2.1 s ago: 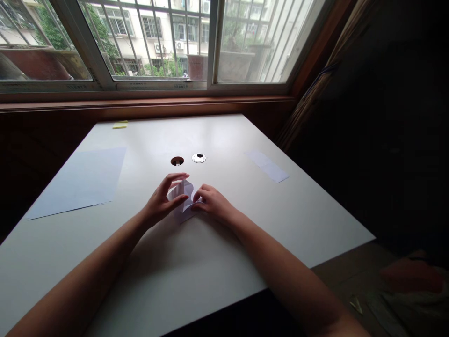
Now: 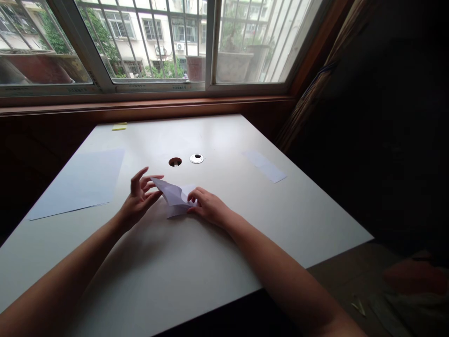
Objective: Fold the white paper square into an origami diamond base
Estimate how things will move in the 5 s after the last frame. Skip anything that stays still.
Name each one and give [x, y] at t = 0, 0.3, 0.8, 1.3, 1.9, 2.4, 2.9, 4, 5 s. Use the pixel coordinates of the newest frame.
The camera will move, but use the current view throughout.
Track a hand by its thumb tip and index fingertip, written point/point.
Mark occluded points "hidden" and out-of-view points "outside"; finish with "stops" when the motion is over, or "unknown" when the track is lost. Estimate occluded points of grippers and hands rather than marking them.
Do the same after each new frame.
folded white origami paper: [175, 198] [179, 197] [183, 197] [184, 200] [187, 198] [184, 198] [188, 198] [193, 198] [193, 198]
left hand: [161, 194]/[149, 169] [174, 195]/[173, 180] [182, 187]/[182, 182] [184, 186]/[182, 181] [185, 186]/[185, 179] [184, 182]/[182, 184] [185, 186]/[187, 173] [184, 211]/[197, 206] [185, 206]/[192, 197]
right hand: [189, 211]/[189, 203] [189, 199]/[191, 202] [196, 191]/[192, 184] [194, 192]/[187, 189] [196, 192]/[192, 187] [194, 189]/[187, 184] [200, 190]/[193, 186] [203, 189]/[200, 187] [199, 195]/[196, 185]

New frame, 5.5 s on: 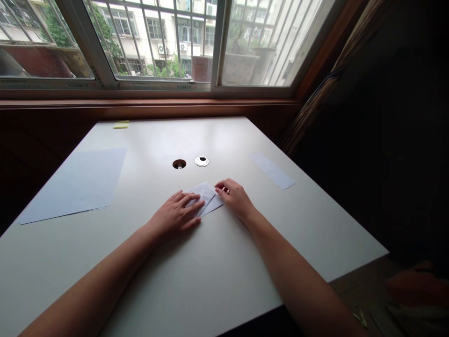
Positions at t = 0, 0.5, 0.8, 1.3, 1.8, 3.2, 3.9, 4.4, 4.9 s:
left hand: [198, 220]/[207, 203] [187, 212]/[204, 199] [187, 212]/[202, 204] [190, 209]/[198, 205] [190, 207]/[197, 201] [181, 203]/[186, 201] [179, 202]/[184, 196] [183, 202]/[187, 198] [190, 207]/[195, 204]
right hand: [218, 189]/[215, 189] [210, 201]/[207, 196] [209, 202]/[205, 198] [209, 203]/[205, 197] [209, 198]/[205, 199] [219, 196]/[209, 193] [220, 194]/[212, 190] [219, 195]/[211, 192] [202, 208]/[197, 204]

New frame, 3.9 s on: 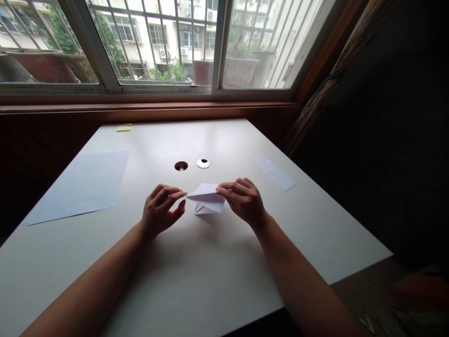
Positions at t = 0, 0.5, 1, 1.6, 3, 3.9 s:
left hand: [183, 202]/[188, 196] [186, 202]/[190, 199] [194, 207]/[198, 204] [191, 206]/[194, 205] [193, 209]/[200, 207] [190, 207]/[199, 203]
right hand: [223, 194]/[215, 191] [222, 195]/[214, 192] [206, 208]/[201, 204] [210, 207]/[207, 205] [209, 209]/[205, 207] [212, 206]/[206, 203]

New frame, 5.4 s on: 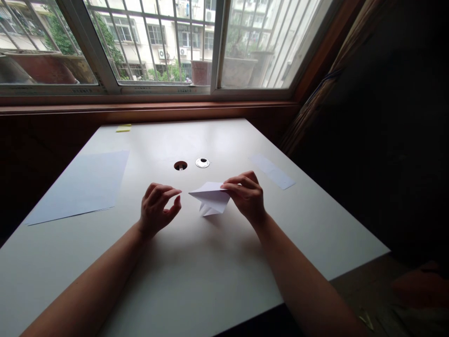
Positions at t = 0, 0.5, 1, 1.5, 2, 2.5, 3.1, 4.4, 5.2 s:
folded white origami paper: [211, 198] [203, 200] [203, 203] [203, 204] [205, 205] [198, 218] [196, 214] [202, 208] [204, 207]
left hand: [178, 198]/[181, 192] [185, 203]/[191, 199] [197, 220]/[204, 219] [180, 204]/[198, 194] [192, 210]/[199, 207] [193, 210]/[201, 202] [191, 204]/[198, 195] [194, 208]/[199, 205] [195, 207]/[202, 202]
right hand: [225, 189]/[220, 187] [221, 190]/[213, 191] [213, 203]/[209, 200] [215, 205]/[209, 204] [213, 207]/[207, 201] [207, 214]/[201, 208] [206, 224]/[198, 211] [211, 206]/[209, 208] [206, 204]/[203, 205]

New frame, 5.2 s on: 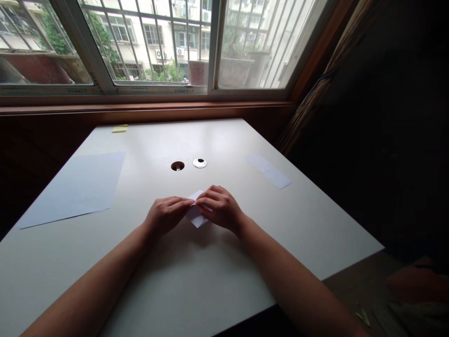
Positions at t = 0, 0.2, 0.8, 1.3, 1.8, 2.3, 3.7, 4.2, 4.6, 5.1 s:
left hand: [188, 208]/[195, 204] [188, 208]/[195, 203] [181, 204]/[189, 199] [179, 204]/[187, 198] [181, 204]/[191, 198] [188, 208]/[195, 205] [183, 206]/[189, 203] [183, 205]/[188, 201] [184, 205]/[188, 204] [179, 200]/[190, 199]
right hand: [200, 206]/[196, 206] [201, 206]/[197, 207] [211, 199]/[207, 202] [215, 198]/[210, 201] [207, 202]/[202, 196] [199, 206]/[197, 205] [205, 205]/[200, 204] [204, 205]/[200, 205] [202, 210]/[199, 210] [204, 205]/[201, 207]

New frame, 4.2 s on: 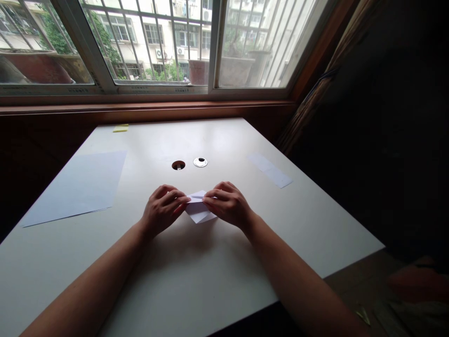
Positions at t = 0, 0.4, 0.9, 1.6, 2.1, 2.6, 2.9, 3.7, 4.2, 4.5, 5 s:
left hand: [186, 203]/[190, 200] [186, 204]/[191, 202] [181, 199]/[192, 198] [186, 204]/[190, 191] [185, 202]/[190, 191] [187, 205]/[193, 198] [188, 207]/[194, 193] [192, 227]/[193, 191] [184, 201]/[185, 197] [189, 213]/[192, 211] [191, 227]/[200, 226]
right hand: [207, 203]/[202, 203] [205, 209]/[202, 209] [206, 203]/[203, 205] [201, 212]/[198, 208] [202, 209]/[196, 207] [195, 218]/[191, 210] [195, 214]/[192, 210] [201, 205]/[197, 203] [203, 204]/[199, 201] [206, 200]/[202, 197] [207, 199]/[202, 197]

